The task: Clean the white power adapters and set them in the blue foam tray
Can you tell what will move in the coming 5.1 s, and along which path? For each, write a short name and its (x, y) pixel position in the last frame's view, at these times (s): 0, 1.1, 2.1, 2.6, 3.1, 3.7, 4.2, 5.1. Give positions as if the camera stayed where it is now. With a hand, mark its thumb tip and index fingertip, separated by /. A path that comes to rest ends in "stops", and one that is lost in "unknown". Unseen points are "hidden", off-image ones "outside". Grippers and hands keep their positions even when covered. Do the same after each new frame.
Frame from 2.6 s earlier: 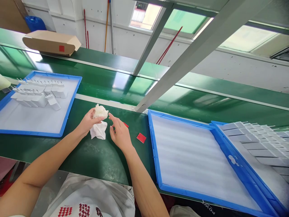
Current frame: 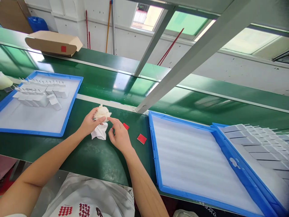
cream-colored putty lump: (103, 113) (97, 115) (110, 129) (106, 132) (104, 138) (103, 142) (104, 134) (107, 122)
left hand: (106, 117)/(103, 109) (102, 120)/(102, 109) (111, 124)/(116, 121) (101, 113)/(115, 119) (101, 117)/(116, 123) (104, 123)/(104, 134) (105, 115)/(110, 125) (105, 114)/(113, 120)
right hand: (113, 129)/(106, 118) (112, 129)/(105, 116) (101, 132)/(107, 120) (98, 133)/(100, 123) (103, 128)/(100, 129) (107, 128)/(102, 138) (113, 121)/(104, 126) (103, 130)/(109, 114)

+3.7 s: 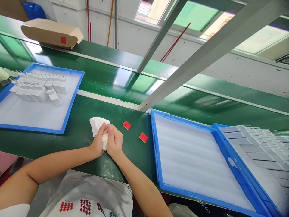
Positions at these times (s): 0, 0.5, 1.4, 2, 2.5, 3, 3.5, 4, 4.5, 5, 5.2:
cream-colored putty lump: (105, 140) (107, 133) (110, 120) (108, 116) (113, 116) (116, 118) (115, 119) (114, 117) (113, 115) stops
left hand: (107, 122)/(107, 132) (108, 113)/(113, 123) (108, 112)/(116, 118) (103, 109)/(108, 106) (108, 115)/(112, 108) (113, 125)/(113, 111) (112, 127)/(114, 113) (111, 125)/(112, 112) (111, 121)/(110, 110) stops
right hand: (110, 126)/(104, 136) (117, 120)/(106, 124) (105, 128)/(112, 112) (108, 127)/(112, 109) (113, 126)/(116, 109) (112, 126)/(114, 113) (111, 127)/(112, 116) (112, 127)/(110, 120) (112, 129)/(111, 118) (112, 128)/(110, 120) (114, 128)/(110, 120)

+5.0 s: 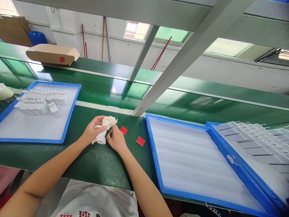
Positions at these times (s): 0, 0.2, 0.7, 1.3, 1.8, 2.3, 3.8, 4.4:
cream-colored putty lump: (109, 122) (109, 122) (109, 122) (109, 122) (104, 119) (107, 123) (128, 119) (128, 119)
white power adapter: hidden hidden hidden hidden (221, 174) (221, 174) hidden (121, 143)
white power adapter: hidden hidden hidden hidden (213, 156) (213, 156) hidden (126, 143)
white power adapter: hidden hidden hidden hidden (217, 164) (217, 164) hidden (121, 136)
left hand: (107, 126)/(106, 118) (107, 126)/(106, 118) (107, 126)/(106, 118) (106, 124)/(105, 118) (98, 115)/(103, 118) (105, 119)/(110, 126) (107, 121)/(108, 125) (113, 138)/(114, 132)
right hand: (110, 134)/(107, 127) (111, 134)/(107, 127) (111, 134)/(107, 126) (110, 133)/(108, 129) (110, 134)/(108, 119) (104, 130)/(110, 114) unknown

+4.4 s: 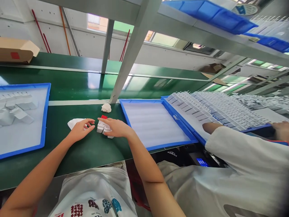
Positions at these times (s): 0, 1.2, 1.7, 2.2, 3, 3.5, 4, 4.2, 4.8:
cream-colored putty lump: (106, 108) (106, 108) (106, 108) (106, 108) (106, 108) (107, 107) (117, 128) (113, 139) (113, 139)
white power adapter: (102, 128) (92, 129) (89, 131) (91, 128) (84, 138) (72, 159) (80, 152) (87, 152) (93, 153)
white power adapter: (102, 123) hidden (93, 124) stops
left hand: (95, 126)/(95, 122) (99, 136)/(97, 117) (96, 137)/(96, 124) (94, 135)/(96, 127) (85, 131)/(88, 130) (72, 150)/(73, 151) (87, 155)/(80, 147) (93, 157)/(87, 148) (88, 153)/(97, 140)
right hand: (106, 134)/(98, 120) (99, 138)/(98, 125) (97, 129)/(95, 128) (99, 128)/(99, 129) (109, 106)/(109, 107) (107, 108)/(109, 103) (114, 129)/(117, 123) (113, 144)/(117, 135) (93, 160)/(94, 145)

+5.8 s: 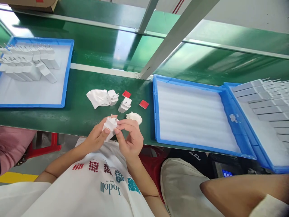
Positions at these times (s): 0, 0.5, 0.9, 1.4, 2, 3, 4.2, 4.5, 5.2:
white power adapter: (110, 128) (109, 128) (106, 126) (108, 129) (107, 124) (103, 123) stops
red square scraper: (144, 104) (144, 104) (144, 104) (144, 104) (144, 104) (140, 111) (118, 138) (114, 136) (120, 137)
left hand: (108, 127)/(117, 119) (105, 115)/(120, 122) (101, 119)/(113, 119) (111, 143)/(114, 120) (107, 134)/(105, 109) (104, 126)/(103, 119) (109, 139)/(112, 132) (111, 136)/(111, 134) (115, 142)/(121, 136)
right hand: (117, 128)/(116, 129) (145, 125)/(142, 127) (136, 121)/(138, 121) (131, 133)/(135, 124) (111, 135)/(114, 125) (147, 105)/(141, 105) (120, 138)/(119, 133) (116, 141)/(117, 132) (118, 137)/(119, 134)

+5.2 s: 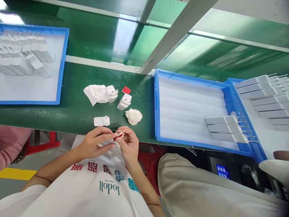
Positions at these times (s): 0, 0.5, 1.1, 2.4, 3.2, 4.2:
white power adapter: (102, 121) (101, 122) (102, 122) (103, 123) (82, 104) (82, 105)
white power adapter: (124, 101) (124, 101) (124, 101) (124, 101) (124, 101) (110, 132)
red square scraper: (118, 137) (111, 125) (113, 119) (111, 121) (148, 114) (143, 108)
left hand: (113, 141)/(119, 136) (106, 125)/(104, 115) (105, 125)/(105, 118) (106, 126)/(106, 118) (87, 108)/(81, 99) (110, 128)/(116, 118)
right hand: (116, 137)/(118, 133) (111, 119)/(111, 121) (112, 114)/(114, 118) (111, 113)/(113, 116) (148, 114)/(147, 108) (118, 137)/(115, 126)

